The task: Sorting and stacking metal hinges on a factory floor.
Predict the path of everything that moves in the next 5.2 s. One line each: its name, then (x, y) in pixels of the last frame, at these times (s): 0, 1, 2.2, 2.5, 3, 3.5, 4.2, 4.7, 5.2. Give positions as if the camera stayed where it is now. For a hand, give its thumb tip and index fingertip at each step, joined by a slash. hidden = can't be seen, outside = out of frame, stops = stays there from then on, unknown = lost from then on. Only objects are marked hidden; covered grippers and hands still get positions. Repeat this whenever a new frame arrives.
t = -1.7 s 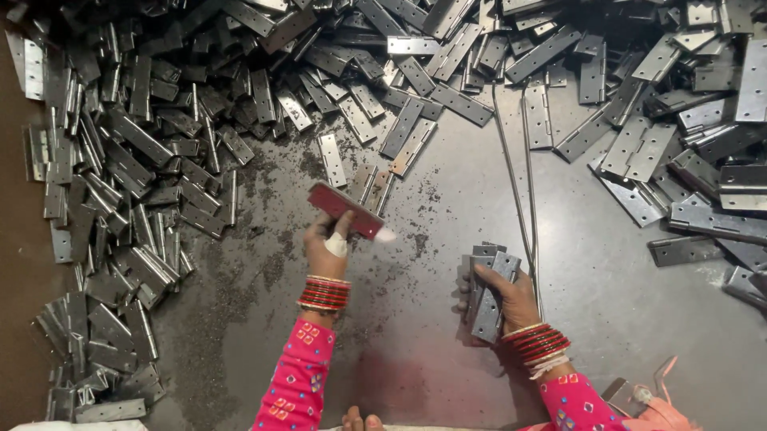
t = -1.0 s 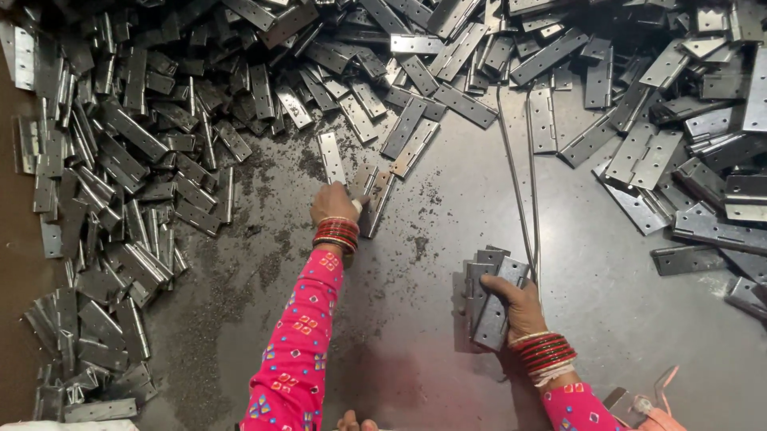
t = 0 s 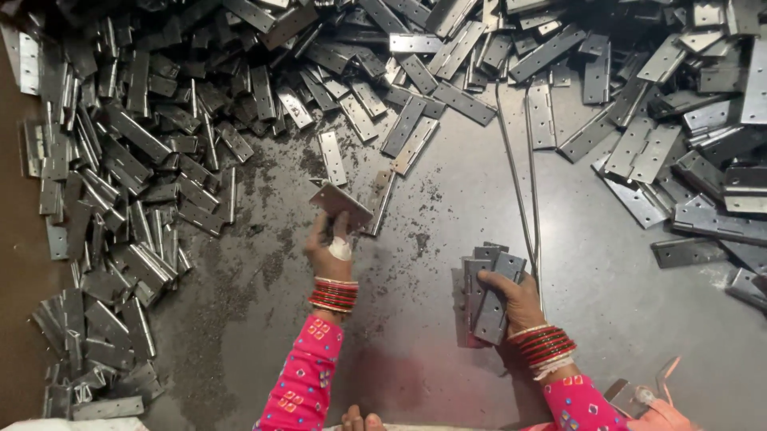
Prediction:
stack of steel hinges: (493, 293) (495, 298) (494, 295) (494, 296) (495, 291) (491, 301) (549, 276) outside hidden
steel hinge: (380, 202) (384, 196) (488, 310) hidden hidden hidden hidden hidden hidden
shiny steel hinge: (332, 157) (332, 157) (332, 157) (332, 157) (327, 153) (311, 183) (587, 284) hidden hidden
left hand: (346, 216)/(346, 218) (392, 216)/(362, 202) (462, 272)/(459, 262) (360, 189)/(342, 184) (330, 166)/(309, 153) (316, 194)/(311, 193) (534, 327)/(542, 298) (424, 286)/(422, 267) (432, 280)/(427, 264)
right hand: (484, 277)/(482, 270) (487, 275)/(486, 265) (497, 271)/(489, 259) (491, 276)/(483, 268) (489, 275)/(485, 268) (485, 281)/(484, 273) (575, 255)/(547, 248) outside (586, 242)/(588, 232)

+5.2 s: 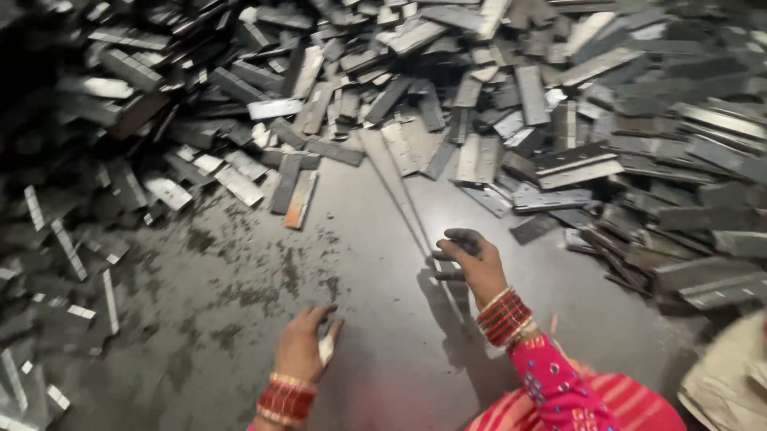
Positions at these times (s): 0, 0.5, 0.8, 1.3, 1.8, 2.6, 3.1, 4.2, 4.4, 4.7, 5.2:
rust-tipped steel hinge: (301, 199) (301, 199) (295, 198) (304, 217) (376, 276) (374, 284) (366, 284) (377, 283) (376, 284) (380, 282) (394, 275)
dark gray steel hinge: (285, 183) (285, 183) (285, 183) (285, 183) (285, 183) (285, 183) (285, 183) (281, 193) (283, 197) (276, 223) (353, 246)
left hand: (340, 321)/(331, 308) (297, 211)/(279, 205) (297, 216)/(273, 208) (307, 226)/(292, 226) (358, 301)/(354, 285) (361, 311)/(351, 291) (347, 309)/(355, 296) (277, 205)/(266, 201) (274, 207)/(264, 201) (269, 236)/(261, 230) (343, 269)/(337, 242)
right hand: (447, 243)/(447, 234) (373, 287)/(375, 280) (374, 286)/(375, 280) (374, 286)/(375, 281) (369, 284)/(368, 263) (373, 278)/(373, 255) (369, 278)/(366, 249) (382, 294)/(386, 282) (381, 292)/(386, 282) (381, 290)/(388, 282) (393, 258)/(390, 261)

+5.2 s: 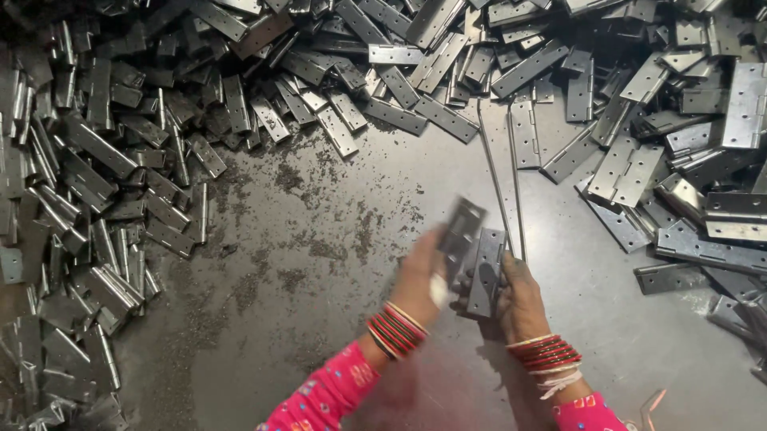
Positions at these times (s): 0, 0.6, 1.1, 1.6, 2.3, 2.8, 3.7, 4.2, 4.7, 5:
rust-tipped steel hinge: (485, 273) (472, 266) (461, 268) (471, 269) hidden hidden hidden hidden hidden hidden
dark gray steel hinge: (459, 236) (487, 269) (478, 268) (486, 278) hidden hidden hidden hidden hidden hidden
shiny steel hinge: (337, 132) (329, 123) (327, 149) (327, 172) (503, 285) (497, 282) (495, 288) (488, 286) hidden hidden
gray steel hinge: (395, 116) (395, 116) (395, 116) (395, 116) (395, 116) (399, 156) (368, 178) (362, 205) (492, 281) (493, 274)
shiny steel hinge: (348, 111) (348, 111) (348, 111) (348, 111) (348, 111) (348, 111) (348, 111) (348, 111) (348, 111) (329, 105)
left hand: (440, 256)/(442, 225) (348, 140)/(321, 130) (317, 147)/(306, 138) (316, 175)/(307, 165) (449, 182)/(460, 169) (395, 164)/(386, 163) (350, 179)/(348, 167) (365, 186)/(358, 184) (385, 147)/(367, 138) (347, 136)/(328, 128)
right hand: (497, 260)/(489, 259) (478, 272)/(480, 272) (473, 273)/(474, 274) (474, 277)/(477, 274) (491, 269)/(481, 272) (480, 273)/(478, 269) (481, 278)/(483, 273) (476, 277)/(478, 269) (482, 271)/(476, 271) (481, 270)/(480, 271)

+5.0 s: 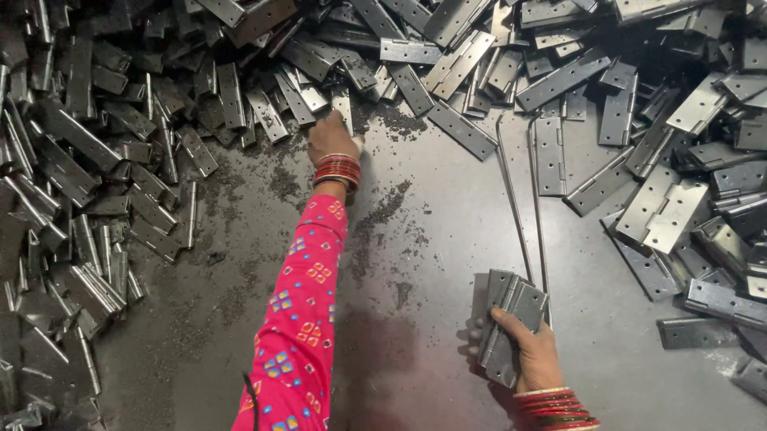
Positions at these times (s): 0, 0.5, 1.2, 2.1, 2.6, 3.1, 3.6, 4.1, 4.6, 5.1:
shiny steel hinge: (342, 111) (352, 168) (329, 191) (513, 338) (513, 336) (513, 349) (509, 351) (494, 356) (504, 358) hidden
gray steel hinge: (461, 131) (461, 131) (461, 131) (461, 131) (463, 171) (405, 204) (368, 237) (464, 195) (232, 284) (403, 244)
stack of steel hinges: (511, 326) (509, 329) (512, 331) (511, 329) (509, 329) (509, 332) (509, 329) (503, 332) (506, 329) outside
left hand: (360, 140)/(338, 130) (353, 186)/(335, 172) (321, 197)/(310, 190) (470, 205)/(476, 194) (456, 188)/(445, 178) (398, 200)/(400, 189) (340, 210)/(375, 210) (467, 203)/(455, 196) (231, 274)/(218, 272) (414, 247)/(397, 229)
right hand: (497, 312)/(495, 309) (496, 315)/(491, 311) (500, 315)/(493, 310) (517, 307)/(502, 308) (508, 312)/(509, 309) (505, 314)/(505, 308) (505, 315)/(505, 307) (501, 319)/(503, 308) (502, 313)/(503, 309) outside

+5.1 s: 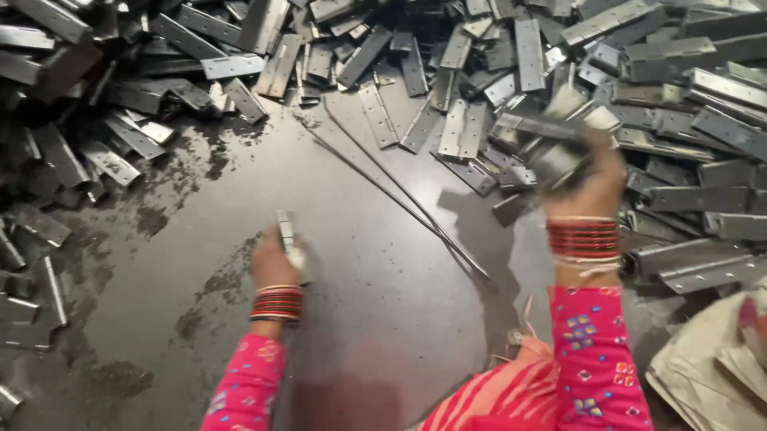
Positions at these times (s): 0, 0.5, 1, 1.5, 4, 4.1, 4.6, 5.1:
gray steel hinge: (289, 238) (282, 265) (183, 341) (435, 244) (196, 364) (254, 366) (238, 327) (205, 136)
left hand: (299, 237)/(279, 228) (295, 265)/(281, 264) (191, 332)/(172, 337) (422, 265)/(425, 247) (213, 369)/(194, 364) (261, 366)/(243, 357) (242, 322)/(255, 321) (232, 376)/(228, 378)
right hand: (584, 132)/(569, 122) (557, 131)/(573, 119) (501, 142)/(508, 133) (491, 149)/(495, 141) (440, 169)/(441, 163) (429, 176)/(430, 170) (264, 343)/(264, 321) (237, 146)/(244, 139)

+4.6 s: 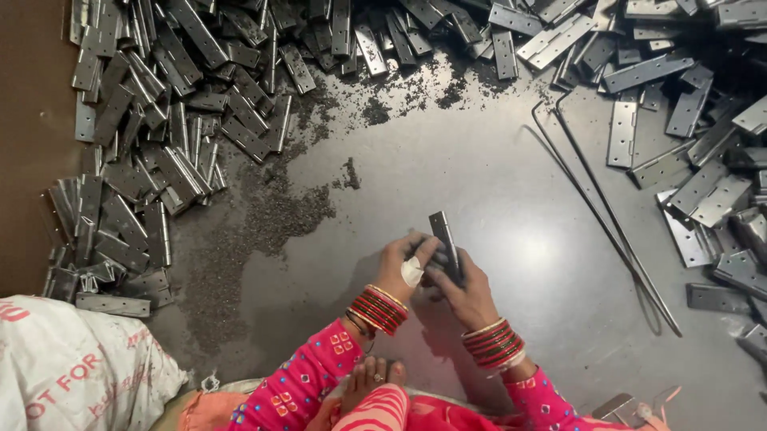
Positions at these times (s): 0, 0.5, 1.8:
gray steel hinge: (445, 244) (493, 73) (305, 94)
left hand: (434, 241)/(437, 248) (380, 275)/(375, 274) (382, 261)/(375, 258)
right hand: (433, 269)/(435, 251) (493, 94)/(504, 92) (327, 108)/(325, 103)

